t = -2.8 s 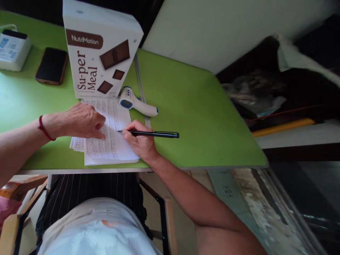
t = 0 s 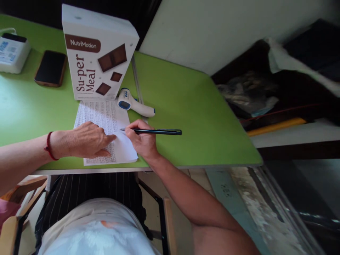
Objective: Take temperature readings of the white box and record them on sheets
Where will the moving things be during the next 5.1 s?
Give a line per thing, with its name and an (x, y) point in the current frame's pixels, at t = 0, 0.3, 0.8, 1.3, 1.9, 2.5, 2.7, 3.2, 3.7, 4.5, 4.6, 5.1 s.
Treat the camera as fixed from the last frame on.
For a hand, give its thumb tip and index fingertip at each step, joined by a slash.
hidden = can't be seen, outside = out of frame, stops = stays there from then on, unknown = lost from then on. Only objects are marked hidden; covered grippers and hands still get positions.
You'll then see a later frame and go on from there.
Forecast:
black pen: (152, 131) (147, 137) (110, 118) (110, 118) (110, 118) (110, 118) (110, 118) (110, 118) (110, 118) (110, 118) (110, 118) (122, 123)
white and blue infrared thermometer: (134, 106) (134, 106) (130, 104) (126, 99) (116, 105) (117, 106) (117, 106) (117, 107) (118, 107) (131, 104) (129, 106) (133, 110)
white Su-per Meal box: (97, 55) (97, 55) (97, 55) (100, 60) (103, 65) (103, 64) (103, 65) (103, 65) (102, 64) (95, 65) stops
left hand: (106, 152)/(111, 137) (106, 151)/(111, 137) (86, 113)/(76, 99) unknown
right hand: (126, 129)/(127, 133) (136, 126)/(134, 124) (134, 115)/(131, 109) (122, 107)/(123, 99) (108, 101)/(110, 108) (106, 103)/(109, 111) (105, 103)/(109, 110) (106, 104)/(111, 111) (107, 105)/(111, 110) (126, 112)/(127, 102) (125, 113)/(126, 104) (127, 122)/(127, 125)

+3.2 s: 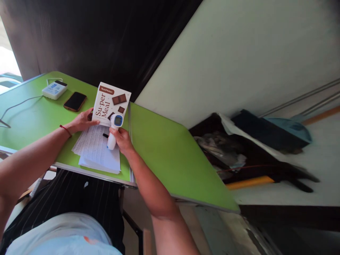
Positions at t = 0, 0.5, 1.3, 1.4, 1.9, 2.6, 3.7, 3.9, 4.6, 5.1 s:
black pen: (109, 137) (109, 137) (109, 137) (109, 137) (116, 142) (127, 152) (128, 151) (127, 151) (129, 151) (130, 151)
white and blue infrared thermometer: (115, 129) (115, 128) (126, 132) (125, 133) stops
left hand: (100, 124)/(100, 113) (100, 124)/(100, 112) (93, 122)/(92, 103) (93, 122)/(93, 105) (103, 152)/(101, 149) (106, 162)/(105, 160) stops
right hand: (108, 127)/(111, 133) (109, 127)/(111, 133) (123, 138)/(124, 132) (122, 139)/(123, 133) (121, 146)/(121, 149) (114, 147)/(116, 150) stops

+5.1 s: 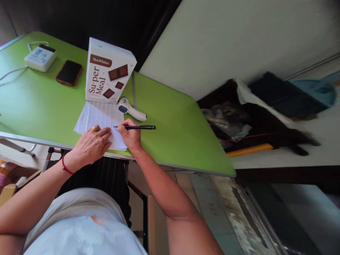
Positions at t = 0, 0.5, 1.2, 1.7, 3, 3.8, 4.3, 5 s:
black pen: (136, 127) (135, 127) (135, 127) (135, 127) hidden (105, 111) stops
white and blue infrared thermometer: (130, 109) (130, 109) (130, 109) (130, 109) (122, 101) (116, 101) (115, 104) (115, 104)
right hand: (118, 125)/(120, 129) (118, 125)/(120, 129) (120, 125)/(121, 129) (119, 124)/(121, 129) (119, 111)/(119, 109) (108, 103)/(112, 106) (106, 102)/(108, 106) (107, 102)/(108, 107)

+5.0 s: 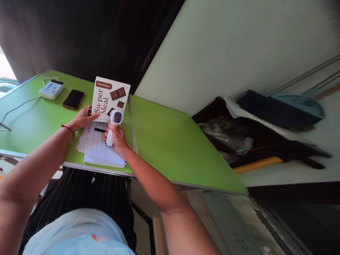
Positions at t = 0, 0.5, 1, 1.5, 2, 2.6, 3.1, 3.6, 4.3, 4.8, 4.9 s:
black pen: (105, 131) (105, 131) (105, 131) (105, 131) (105, 131) (110, 132) (136, 141) (132, 144) stops
white and blue infrared thermometer: (114, 125) (114, 125) (113, 124) (115, 123) (126, 126) stops
left hand: (100, 115)/(97, 112) (100, 119)/(97, 108) (97, 117)/(93, 104) (97, 116)/(92, 103) (94, 116)/(90, 103) (106, 155)/(109, 155) (108, 159)/(111, 154) stops
right hand: (107, 123)/(109, 126) (106, 123)/(109, 125) (105, 122)/(107, 127) (107, 120)/(109, 125) (123, 133)/(124, 128) (118, 137)/(119, 139) (118, 139)/(119, 139) (116, 143)/(117, 146) stops

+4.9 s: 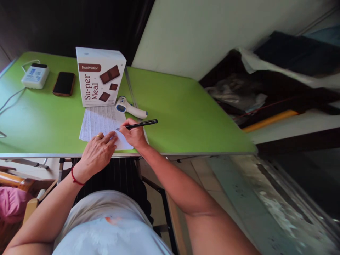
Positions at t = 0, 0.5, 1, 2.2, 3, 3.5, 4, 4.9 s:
black pen: (138, 125) (138, 125) (138, 125) (140, 124) (146, 123) (107, 123) (109, 125) (109, 125)
white and blue infrared thermometer: (129, 108) (129, 108) (129, 108) (129, 108) (129, 108) (129, 108) (125, 107) (117, 108)
left hand: (113, 145)/(116, 139) (113, 145)/(115, 141) (113, 145)/(116, 140) (113, 145)/(116, 139) (114, 146)/(116, 140) (110, 141)/(110, 138) (93, 103)/(83, 86) (95, 95)/(92, 97)
right hand: (119, 127)/(122, 130) (120, 127)/(122, 130) (120, 127)/(123, 130) (122, 125)/(124, 129) (125, 123)/(126, 125) (120, 121)/(117, 123) (124, 114)/(125, 107) (104, 109)/(107, 111)

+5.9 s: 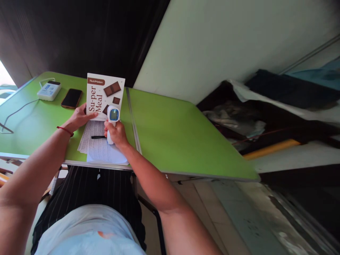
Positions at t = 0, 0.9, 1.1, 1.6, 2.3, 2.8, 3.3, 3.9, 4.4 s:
black pen: (105, 137) (105, 137) (105, 137) (105, 137) (105, 137) (105, 137) (110, 137) (134, 139) (132, 143)
white and blue infrared thermometer: (113, 123) (113, 122) (112, 123) (112, 122) (115, 121) (131, 124) (136, 128) stops
left hand: (100, 114)/(95, 110) (100, 116)/(95, 109) (99, 115)/(95, 109) (99, 114)/(94, 108) (99, 114)/(94, 107) (96, 115)/(93, 104) (101, 135)/(99, 125) (112, 170)/(115, 160) (108, 166)/(114, 157)
right hand: (103, 122)/(106, 123) (103, 121)/(106, 123) (103, 121)/(105, 123) (101, 120)/(105, 123) (103, 119)/(106, 122) (129, 129)/(130, 124) (119, 134)/(116, 133) (120, 139)/(121, 141) (119, 145)/(120, 147)

